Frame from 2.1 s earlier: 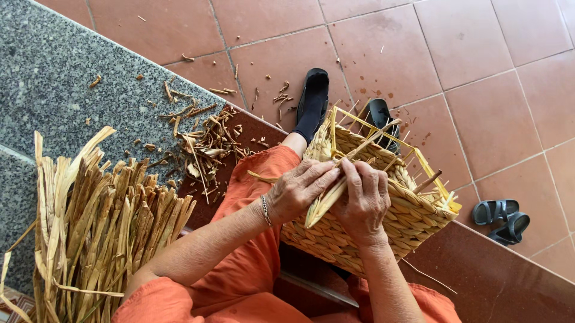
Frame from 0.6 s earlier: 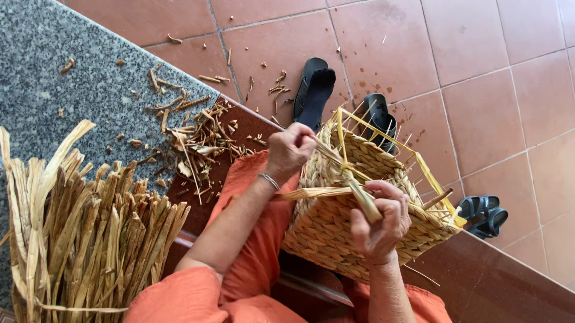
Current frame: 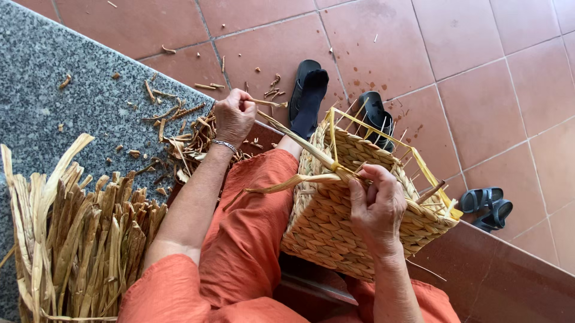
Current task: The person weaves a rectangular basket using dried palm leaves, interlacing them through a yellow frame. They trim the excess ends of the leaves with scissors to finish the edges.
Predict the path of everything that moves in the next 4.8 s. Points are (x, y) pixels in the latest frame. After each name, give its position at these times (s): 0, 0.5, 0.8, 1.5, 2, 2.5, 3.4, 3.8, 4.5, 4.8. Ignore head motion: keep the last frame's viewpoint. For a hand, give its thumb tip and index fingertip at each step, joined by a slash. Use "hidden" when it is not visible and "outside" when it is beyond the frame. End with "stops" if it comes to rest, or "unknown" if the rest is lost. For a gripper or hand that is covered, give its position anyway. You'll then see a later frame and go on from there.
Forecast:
woven rectangular basket with yellow frame: (361, 202) (361, 220) (361, 220) (363, 225) (362, 227) (364, 225) (357, 211) (370, 233) (373, 230) (377, 233)
long pale dried leaf strand: (301, 144) (304, 152) (304, 152) (293, 159) (292, 159) (326, 160) (366, 224) (378, 239) (403, 294) (401, 289)
tan dried leaf strand: (292, 181) (294, 189) (294, 189) (294, 189) (300, 166) (308, 142) (366, 191) (385, 183) (406, 180) (403, 189)
left hand: (247, 97)/(248, 98) (225, 115)/(224, 110) (279, 152)/(278, 144) (323, 162)/(316, 158) (309, 176)/(312, 170) (297, 167)/(302, 157) (323, 203)/(309, 178) (378, 227)/(384, 222) (439, 256)/(439, 244) (415, 210)/(434, 198)
right hand: (351, 180)/(367, 169) (370, 224)/(383, 223) (418, 233)/(428, 228) (387, 207)/(401, 205) (341, 183)/(343, 171) (353, 175)/(366, 182) (443, 228)/(442, 215) (448, 235)/(457, 228) (450, 232)/(455, 230) (448, 245)/(453, 239)

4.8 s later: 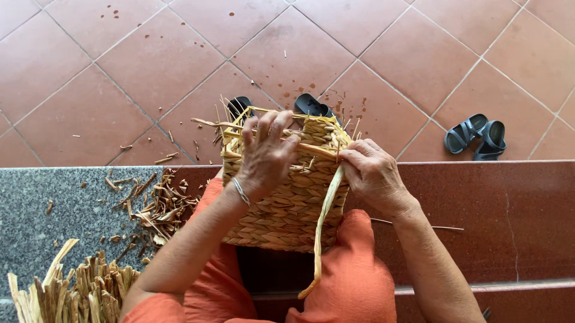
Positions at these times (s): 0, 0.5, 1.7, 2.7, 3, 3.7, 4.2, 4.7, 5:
woven rectangular basket with yellow frame: (284, 184) (285, 184) (287, 185) (285, 192) (286, 189) (285, 193) (287, 195) (289, 192) (288, 186)
long pale dried leaf strand: (322, 220) (319, 223) (342, 158) (327, 179) (317, 154) (307, 152) (294, 155) (314, 165) (333, 184)
tan dried leaf strand: (279, 139) (312, 170) hidden (269, 193) stops
left hand: (298, 150)/(300, 132) (290, 194)/(297, 163) (335, 175)/(331, 170) (322, 149)/(318, 152) (303, 137)/(295, 122) (303, 153)/(302, 149) (289, 165)/(282, 161) (304, 165)/(296, 167) (346, 223)/(339, 216)
right hand: (341, 163)/(340, 157) (346, 147)/(353, 140) (341, 170)/(340, 156) (341, 193)/(344, 185) (335, 173)/(350, 166) (341, 169)/(345, 141) (341, 169)/(342, 152) (357, 164)/(364, 155) (333, 176)/(332, 185)

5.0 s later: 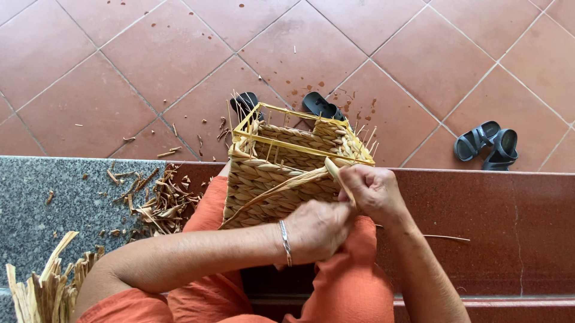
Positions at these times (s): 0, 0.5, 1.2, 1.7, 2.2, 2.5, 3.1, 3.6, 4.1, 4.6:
long pale dried leaf strand: (341, 184) (381, 219) (374, 213) (374, 218) (372, 222) (367, 222) (362, 247) (363, 249) (358, 248) (346, 247)
tan dried leaf strand: (274, 189) (327, 164) (330, 160) (310, 124) (349, 154) (352, 158) (358, 151) (364, 142) (358, 140) (341, 177)
left hand: (354, 226)/(346, 218) (323, 170)/(311, 163) (327, 155)/(325, 149) (321, 177)/(342, 148) (348, 158)/(351, 147) (349, 173)/(355, 163) (349, 172)/(354, 163) (367, 153)/(362, 152) (351, 152)/(346, 132) (326, 183)/(324, 176)
right hand: (341, 176)/(340, 185) (355, 170)/(372, 176) (357, 187)/(370, 192) (361, 213)/(371, 214) (352, 205)/(354, 181) (350, 206)/(347, 187) (349, 203)/(346, 190) (349, 194)/(355, 183) (348, 186)/(352, 186) (340, 195)/(340, 183)

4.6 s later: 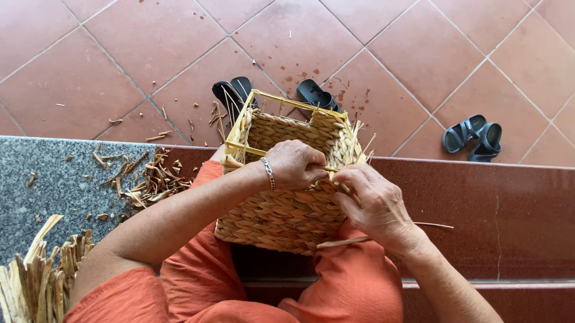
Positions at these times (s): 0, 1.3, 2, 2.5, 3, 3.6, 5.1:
woven rectangular basket with yellow frame: (286, 179) (283, 179) (284, 181) (286, 181) (285, 179) (286, 182) (317, 176)
long pale dried leaf strand: (349, 240) (357, 209) (356, 212) (363, 211) (345, 193) (346, 173) (377, 200)
tan dried leaf strand: (341, 170) (350, 156) (335, 166) (320, 138) (294, 149) (300, 149) hidden
left hand: (325, 175)/(323, 169) (323, 168)/(322, 157) (329, 178)/(330, 160) (323, 152)/(324, 151) (261, 165)/(274, 86) (278, 135)/(272, 140) (364, 144)/(360, 145)
right hand: (340, 188)/(341, 176) (355, 167)/(360, 154) (346, 154)/(348, 149) (365, 145)/(367, 138) (343, 181)/(356, 183) (346, 177)/(360, 186) outside

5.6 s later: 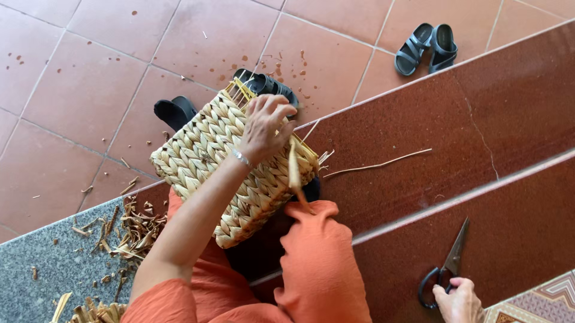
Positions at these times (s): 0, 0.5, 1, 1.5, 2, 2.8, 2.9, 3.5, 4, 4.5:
woven rectangular basket with yellow frame: (235, 164) (222, 167) (216, 163) (215, 163) (217, 162) (220, 161) (220, 159) (230, 148) (232, 145) (228, 149)
large black-handled scissors: (447, 269) (458, 247) (337, 180) (329, 170) (326, 166) (323, 169) (322, 169) (339, 180) (326, 182) (352, 165)
long pale dried leaf strand: (295, 170) (227, 166) (217, 167) (216, 162) (218, 159) (219, 159) (221, 157) (225, 112) (224, 111) (220, 118)
left hand: (293, 123)/(293, 117) (250, 157)/(254, 150) (242, 158)/(245, 153) (244, 156)/(245, 150) (244, 153)/(246, 147) (248, 153)/(248, 147) (248, 150)/(249, 144) (227, 106)/(237, 105) (228, 105)/(239, 105) (228, 113)/(237, 111)
right hand: (434, 286)/(457, 280) (455, 259)/(452, 239) (337, 192)/(337, 163) (323, 183)/(330, 155) (322, 180)/(328, 150) (314, 179)/(322, 156) (315, 177)/(324, 154) (336, 202)/(347, 166) (323, 195)/(333, 167) (342, 179)/(352, 162)

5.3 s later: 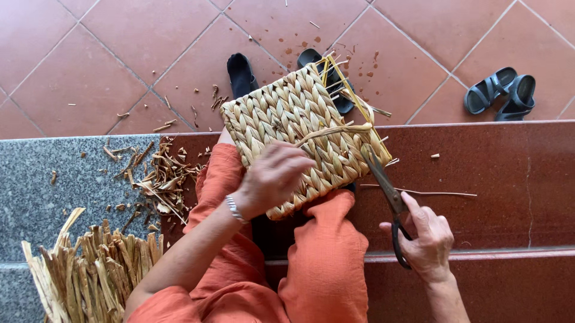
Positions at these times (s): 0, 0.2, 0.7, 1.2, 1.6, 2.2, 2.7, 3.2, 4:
large black-handled scissors: (395, 205) (393, 209) (393, 205) (387, 200) (389, 197) (361, 192) (371, 188) (397, 142) (355, 161)
left hand: (303, 168)/(306, 164) (330, 157)/(343, 152) (347, 159)/(344, 156) (347, 162)/(335, 161) (299, 132)/(309, 135) (305, 152)/(313, 145) (258, 101)/(256, 105) (264, 125)/(265, 120) (270, 121)/(268, 120)
right hand: (381, 223)/(406, 193) (383, 232)/(404, 199) (391, 231)/(404, 199) (391, 219)/(396, 184) (383, 225)/(401, 185) (374, 215)/(370, 180) (369, 212)/(380, 177) (406, 139)/(392, 152) (352, 191)/(367, 153)

